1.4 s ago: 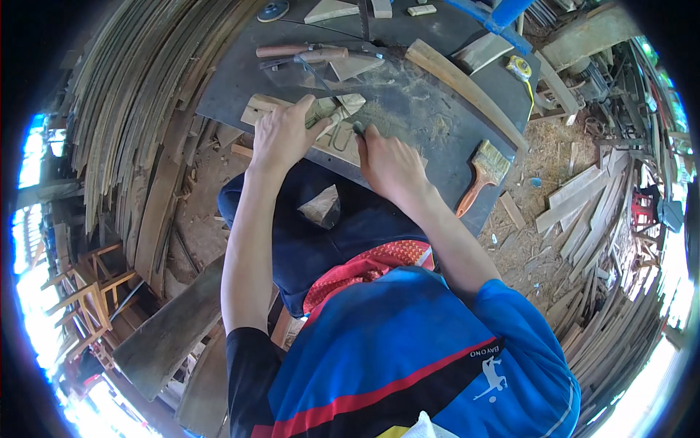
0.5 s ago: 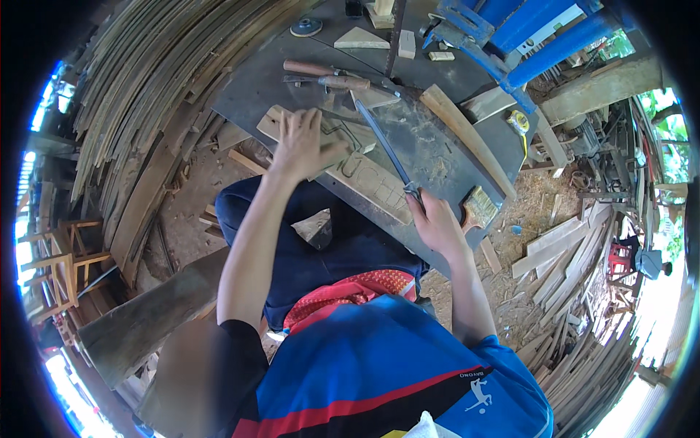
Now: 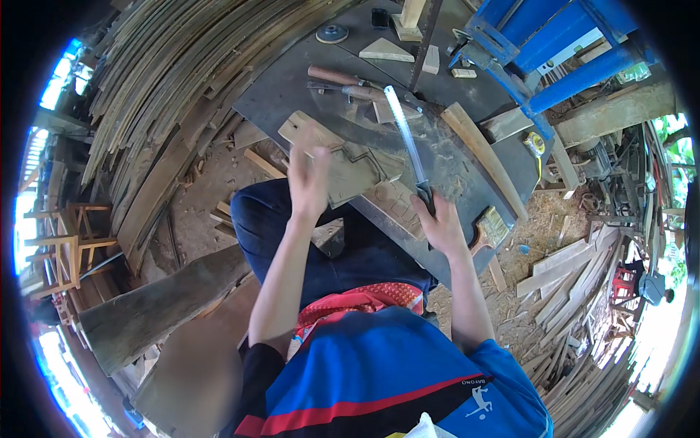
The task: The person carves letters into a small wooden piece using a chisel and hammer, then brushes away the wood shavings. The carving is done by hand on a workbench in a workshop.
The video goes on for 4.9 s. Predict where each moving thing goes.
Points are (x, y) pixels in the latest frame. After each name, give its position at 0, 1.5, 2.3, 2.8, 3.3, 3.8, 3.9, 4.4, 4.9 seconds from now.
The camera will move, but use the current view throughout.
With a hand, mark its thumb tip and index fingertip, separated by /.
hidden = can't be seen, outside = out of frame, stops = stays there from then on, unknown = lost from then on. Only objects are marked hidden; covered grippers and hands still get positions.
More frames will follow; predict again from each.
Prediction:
narrow hand saw with black handle: (416, 161) (428, 164) (428, 163) (418, 173) (406, 189) (405, 183) (403, 176) (390, 184) (388, 181)
small wooden piece with black traced outline: (352, 172) (352, 172) (352, 172) (352, 172) (352, 172) (352, 172) (352, 172) (366, 171) (368, 172)
left hand: (319, 150)/(309, 122) (215, 173)/(222, 168) (263, 162)/(276, 166) (285, 145)/(320, 140) (272, 164)/(353, 148) (278, 163)/(342, 148) (305, 163)/(345, 156) (352, 139)/(341, 124) (351, 141)/(341, 134)
right hand: (415, 197)/(425, 204) (422, 200)/(432, 206) (423, 200)/(433, 208) (432, 202)/(417, 228) (436, 253)/(411, 261) (430, 251)/(409, 255) (424, 231)/(408, 244) (400, 210)/(409, 211) (396, 204)/(408, 209)

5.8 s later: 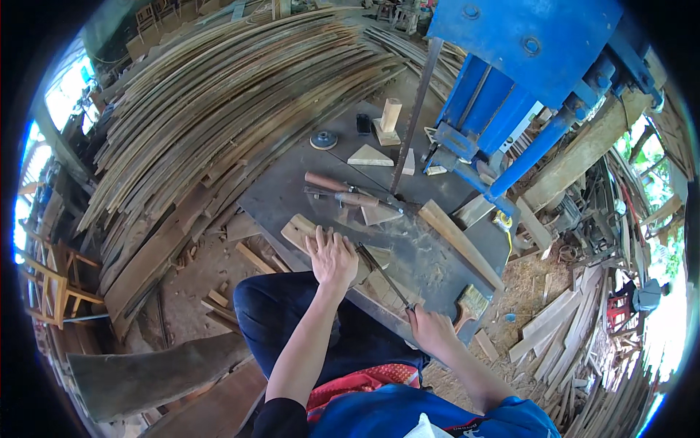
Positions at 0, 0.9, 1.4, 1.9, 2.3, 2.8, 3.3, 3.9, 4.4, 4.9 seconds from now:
narrow hand saw with black handle: (396, 290) (388, 281) (376, 269) (384, 278) (381, 280) (381, 268) (389, 283) (397, 288) (402, 292) (407, 293)
left hand: (346, 239)/(337, 237) (345, 238)/(336, 234) (347, 238)/(336, 236) (362, 237)/(336, 236) (364, 239)/(344, 236) (375, 277)/(352, 229) (370, 283)/(351, 231) (375, 283)/(354, 231) (377, 282)/(357, 231) (379, 282)/(360, 231)
right hand: (410, 313)/(419, 316) (397, 298)/(408, 301) (383, 283)/(393, 287) (391, 293)/(401, 298) (387, 297)/(397, 299) (389, 287)/(399, 291) (397, 303)/(406, 307) (404, 308)/(413, 314) (408, 311)/(417, 317) (412, 312)/(421, 319)

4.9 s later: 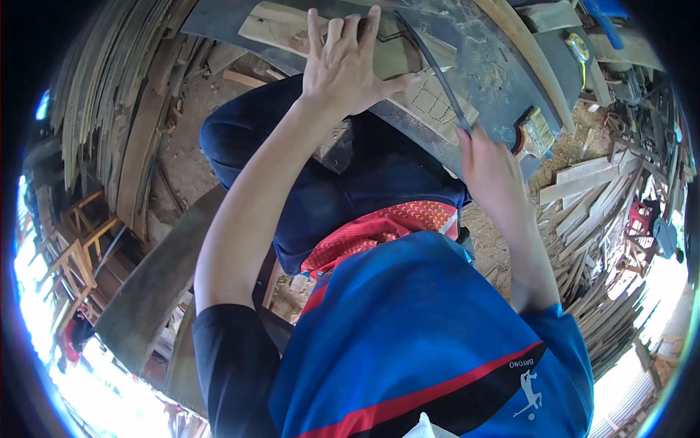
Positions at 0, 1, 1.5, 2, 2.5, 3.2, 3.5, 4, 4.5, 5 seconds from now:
narrow hand saw with black handle: (452, 99) (454, 80) (445, 73) (405, 33) (439, 70) (450, 89) (413, 33) (421, 59) (431, 75) (462, 105)
small wooden piece with black traced outline: (394, 58) (385, 46) (381, 39) (373, 40) (376, 43) (389, 55) (390, 46) (391, 60) (393, 60) (404, 61)
left hand: (407, 78)/(370, 3) (410, 70)/(360, 2) (407, 67)/outside (401, 69)/outside (396, 67)/outside (405, 75)/(364, 0) (407, 70)/outside (398, 84)/(373, 2) (402, 78)/(372, 8) (415, 84)/(376, 7)
right hand: (459, 129)/(470, 140) (466, 119)/(473, 134) (453, 106)/(467, 127) (417, 52)/(433, 72) (460, 101)/(474, 123) (467, 128)/(477, 142) (420, 52)/(434, 72) (429, 79)/(441, 101) (439, 103)/(450, 121) (476, 143)/(485, 161)

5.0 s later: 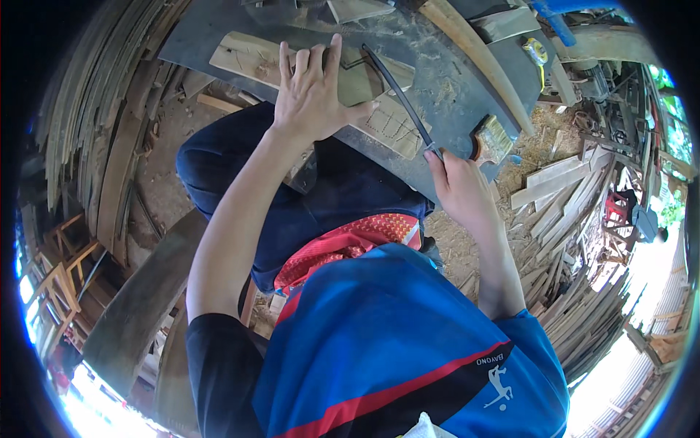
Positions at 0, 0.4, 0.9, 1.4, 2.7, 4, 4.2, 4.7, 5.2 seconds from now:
narrow hand saw with black handle: (416, 120) (409, 117) (426, 124) (421, 105) (458, 129) (379, 86) (378, 86) (395, 100) (385, 92)
small wooden piece with black traced outline: (360, 84) (352, 85) (352, 86) (351, 87) (351, 86) (346, 90) (346, 90) (365, 101) (353, 89)
left hand: (371, 105)/(334, 34) (373, 108)/(323, 40) (370, 111)/(322, 42) (369, 109)/(322, 42) (367, 107)/(322, 41) (362, 110)/(316, 45) (362, 112)/(314, 46) (378, 123)/(336, 51) (365, 109)/(323, 42)
right hand: (430, 155)/(441, 172) (423, 156)/(438, 172) (429, 153)/(439, 166) (438, 139)/(449, 147) (452, 153)/(464, 156) (398, 112)/(412, 120) (396, 116)/(411, 120) (409, 130)/(420, 136) (400, 116)/(410, 124)

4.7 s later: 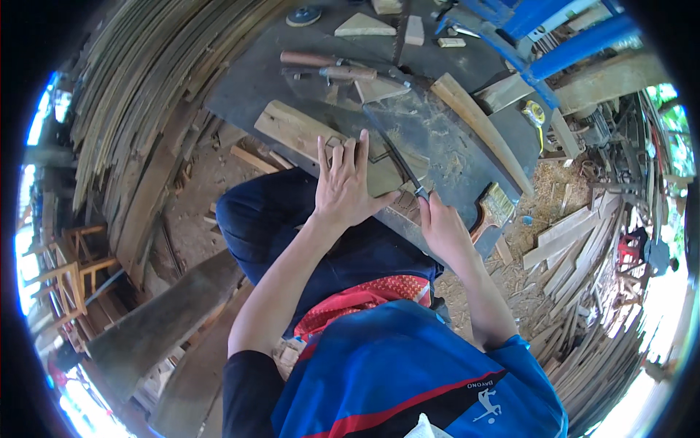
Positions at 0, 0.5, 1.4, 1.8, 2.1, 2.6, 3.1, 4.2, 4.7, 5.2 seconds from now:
narrow hand saw with black handle: (409, 173) (400, 166) (388, 159) (389, 163) (380, 148) (379, 147) (376, 145) (377, 146) (374, 144) (371, 139)
small wooden piece with black traced outline: (384, 174) (374, 164) (364, 160) (366, 159) (355, 147) (352, 144) stops
left hand: (394, 194)/(361, 129) (384, 181)/(350, 120) (376, 177)/(345, 116) (373, 180)/(351, 114) (368, 171)/(339, 108) (365, 165)/(329, 107) (359, 162)/(321, 102) (343, 95)/(328, 103) stops
right hand: (421, 200)/(430, 204) (413, 188)/(422, 194) (402, 186)/(412, 192) (400, 186)/(409, 194) (393, 174)/(403, 182) (392, 171)/(402, 180) (393, 172)/(405, 180) (390, 174)/(402, 178) (386, 173)/(397, 182) (381, 167)/(394, 172)

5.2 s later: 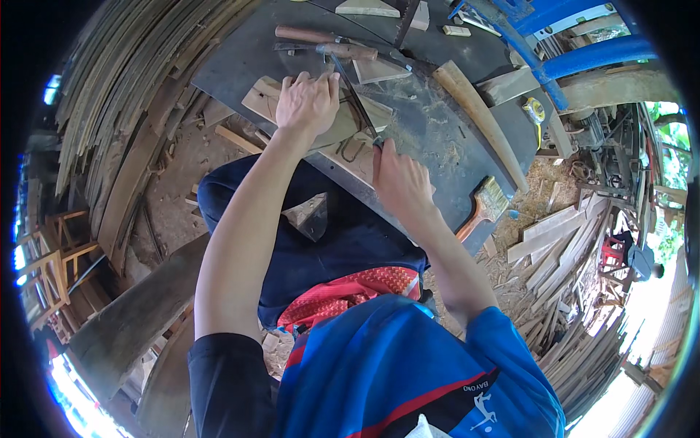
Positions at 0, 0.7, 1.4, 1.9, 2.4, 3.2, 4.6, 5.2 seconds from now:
narrow hand saw with black handle: (367, 122) (367, 126) (362, 119) (356, 109) (349, 112) (361, 119) (374, 150) (353, 109)
small wooden piece with black traced outline: (345, 122) (341, 123) (341, 124) (333, 114) (318, 105) (314, 97) (322, 108) (321, 106)
left hand: (335, 76)/(326, 86) (338, 74)/(326, 85) (339, 75)/(324, 91) (326, 68)/(310, 90) (313, 61)/(296, 81) (304, 57)/(282, 67) (312, 55)/(298, 76) (316, 58)/(298, 79)
right hand: (376, 152)/(389, 158) (378, 156)/(388, 162) (376, 157)/(381, 151) (369, 144)/(377, 141) (363, 144)/(370, 146) (371, 150)/(381, 159) (381, 177)/(391, 187) (364, 145)/(376, 151)

